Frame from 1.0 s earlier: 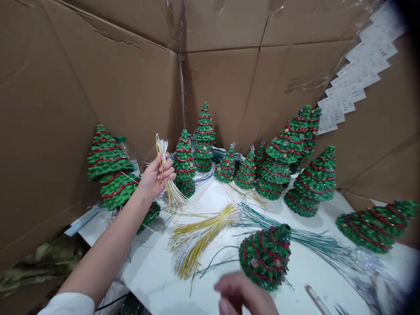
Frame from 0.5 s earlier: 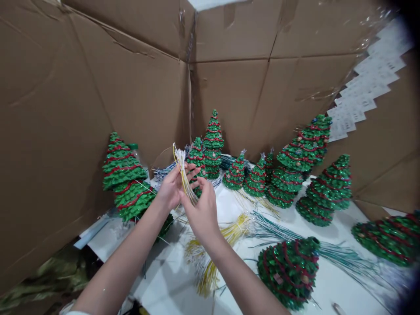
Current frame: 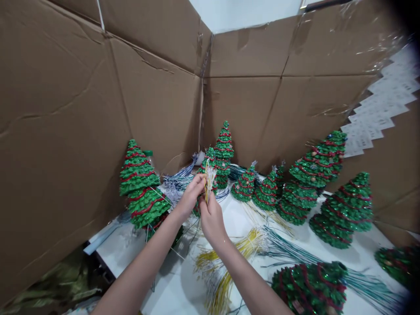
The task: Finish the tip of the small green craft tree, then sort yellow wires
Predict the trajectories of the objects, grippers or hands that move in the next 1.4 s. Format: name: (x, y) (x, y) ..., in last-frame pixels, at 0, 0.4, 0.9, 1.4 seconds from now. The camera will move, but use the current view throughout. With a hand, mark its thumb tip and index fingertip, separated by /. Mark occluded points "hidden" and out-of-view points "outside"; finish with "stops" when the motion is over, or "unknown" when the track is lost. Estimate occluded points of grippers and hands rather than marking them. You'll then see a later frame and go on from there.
tied bundle of yellow and white LED wires: (209, 186) (181, 222) (174, 229) (165, 232)
left hand: (202, 175)/(207, 173) (171, 163)/(193, 165) (162, 161)/(172, 158) (124, 166)/(130, 170)
right hand: (196, 196)/(197, 196) (177, 230)/(173, 229) (175, 242)/(167, 228) (164, 245)/(166, 231)

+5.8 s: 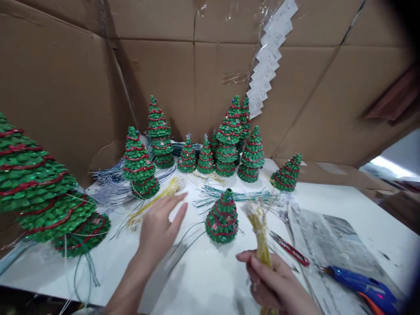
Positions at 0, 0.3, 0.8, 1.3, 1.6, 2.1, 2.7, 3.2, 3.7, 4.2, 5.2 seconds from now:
tied bundle of yellow and white LED wires: (263, 252) (245, 245) (248, 242) (282, 235) (282, 229) (262, 211) (274, 241) (269, 246) (268, 246) (261, 240) (290, 252)
small bunch of loose yellow and white wires: hidden hidden hidden hidden hidden hidden (245, 222) (262, 224) (249, 221) (235, 206) (228, 245)
left hand: (185, 205)/(186, 197) (239, 232)/(231, 226) (233, 200)/(232, 216) (262, 268)/(267, 272) (226, 239)/(242, 234) (301, 228)/(299, 225) (221, 169)/(231, 192) (241, 186)/(249, 206) (258, 191)/(248, 219) (256, 191)/(257, 203) (288, 249)/(287, 232)
right hand: (251, 254)/(236, 257) (238, 249)/(234, 268) (239, 248)/(228, 255) (283, 228)/(252, 222) (270, 218)/(254, 227) (251, 219)/(248, 230) (253, 238)/(248, 244) (244, 238)/(233, 253) (248, 238)/(240, 244) (250, 245)/(250, 252) (284, 255)/(275, 247)

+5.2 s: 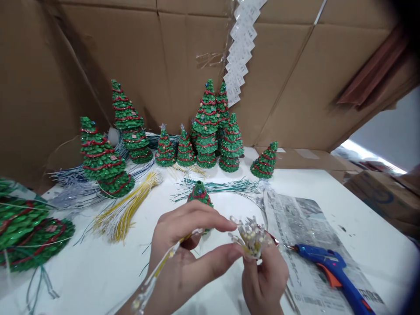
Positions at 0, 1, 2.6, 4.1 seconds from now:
tied bundle of yellow and white LED wires: (252, 243) (259, 259) (260, 298) (262, 300)
small bunch of loose yellow and white wires: (169, 254) (186, 292) outside outside
left hand: (237, 249)/(235, 232) (250, 273)/(267, 261) (258, 298)/(261, 284) (265, 287)/(262, 278)
right hand: (245, 248)/(239, 240) (248, 248)/(236, 231) (221, 253)/(228, 234) (221, 249)/(227, 234)

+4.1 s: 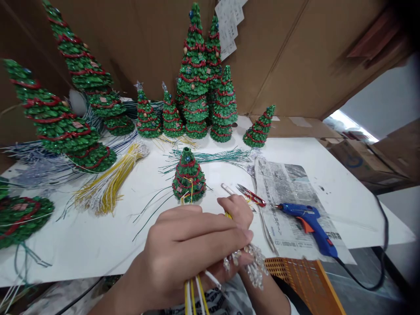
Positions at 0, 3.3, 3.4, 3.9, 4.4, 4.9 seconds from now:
tied bundle of yellow and white LED wires: (248, 255) (230, 227) (229, 227) (213, 226) (207, 223) (205, 219)
small bunch of loose yellow and white wires: (194, 290) (174, 243) (174, 243) (176, 224) (174, 205) (172, 210)
left hand: (255, 248)/(251, 239) (219, 222)/(211, 222) (220, 222)/(213, 223) (213, 204)/(199, 221) (206, 197)/(200, 209) (200, 195)/(196, 200)
right hand: (209, 214)/(215, 200) (208, 252)/(197, 242) (211, 250)/(199, 244) (209, 239)/(202, 254) (204, 236)/(200, 254) (202, 231)/(201, 251)

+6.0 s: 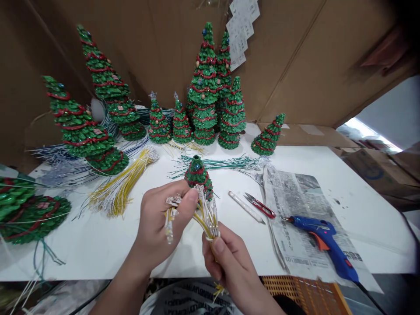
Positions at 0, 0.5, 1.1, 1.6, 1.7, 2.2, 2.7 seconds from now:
tied bundle of yellow and white LED wires: (211, 233) (212, 240) (215, 237) (211, 225) (208, 230) (208, 234) (196, 241)
small bunch of loose yellow and white wires: (175, 208) (181, 218) (183, 204) (170, 199) (157, 193) (111, 171) (132, 159)
left hand: (193, 190)/(180, 218) (203, 197)/(188, 225) (215, 202)/(209, 215) (152, 170)/(167, 200) (133, 156)/(151, 193) (52, 120)/(98, 168) (83, 120)/(122, 155)
right hand: (212, 235)/(205, 258) (200, 227)/(194, 222) (211, 189)/(208, 205) (227, 207)/(215, 217) (231, 215)/(219, 225) (247, 218)/(237, 233) (225, 264)/(220, 203)

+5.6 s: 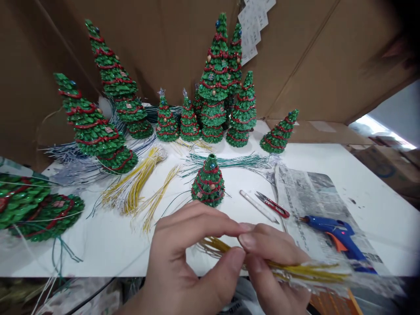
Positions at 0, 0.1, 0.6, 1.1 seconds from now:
tied bundle of yellow and white LED wires: (289, 268) (287, 274) (273, 278) (283, 266)
left hand: (242, 251)/(258, 236) (244, 248)/(261, 236) (241, 236)/(251, 234) (251, 293)/(237, 208)
right hand: (238, 252)/(247, 241) (234, 248)/(244, 237) (228, 245)/(234, 232) (257, 255)/(252, 240)

